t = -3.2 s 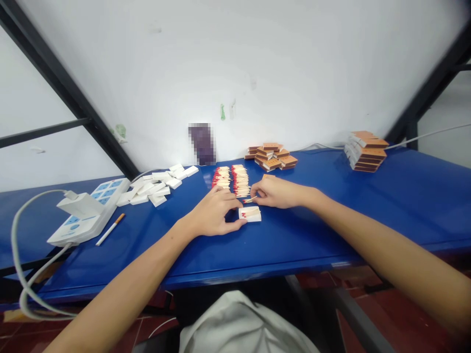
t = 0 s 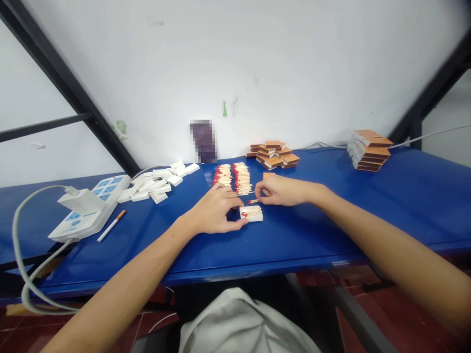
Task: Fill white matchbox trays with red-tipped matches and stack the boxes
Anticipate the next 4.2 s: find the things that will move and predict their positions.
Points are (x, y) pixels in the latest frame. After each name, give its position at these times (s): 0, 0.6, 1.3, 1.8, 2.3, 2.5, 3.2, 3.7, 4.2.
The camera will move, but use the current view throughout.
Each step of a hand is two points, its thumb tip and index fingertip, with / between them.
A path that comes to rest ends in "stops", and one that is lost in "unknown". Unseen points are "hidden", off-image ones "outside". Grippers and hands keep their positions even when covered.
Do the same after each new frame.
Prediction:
small bunch of red-tipped matches: (254, 201) (254, 201) (250, 207) stops

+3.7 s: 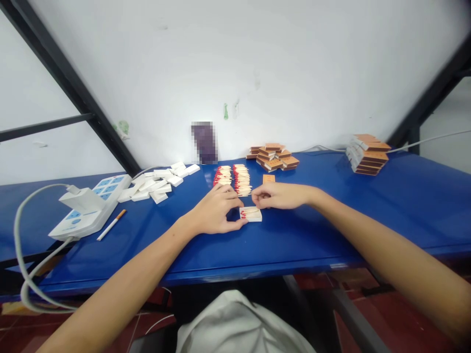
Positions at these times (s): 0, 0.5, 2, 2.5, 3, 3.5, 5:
left hand: (246, 221)/(242, 212) (246, 221)/(243, 212) (247, 222)/(242, 214) (247, 221)/(243, 211) (245, 217)/(245, 203) (246, 217)/(244, 203) (236, 203)/(239, 199)
right hand: (258, 208)/(261, 210) (260, 205)/(262, 209) (248, 217)/(255, 212) (250, 214)/(255, 212) (250, 207)/(253, 211) (250, 213)/(254, 212) (256, 195)/(254, 196)

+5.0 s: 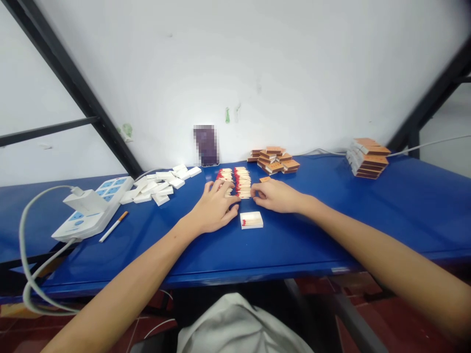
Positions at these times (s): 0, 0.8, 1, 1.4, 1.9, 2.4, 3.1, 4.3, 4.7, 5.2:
right hand: (257, 198)/(255, 199) (253, 197)/(255, 199) (250, 196)/(253, 200) (252, 200)/(252, 203) (253, 199)/(251, 203) (254, 198)/(248, 198) (255, 199)/(249, 201) (252, 203)/(247, 200) stops

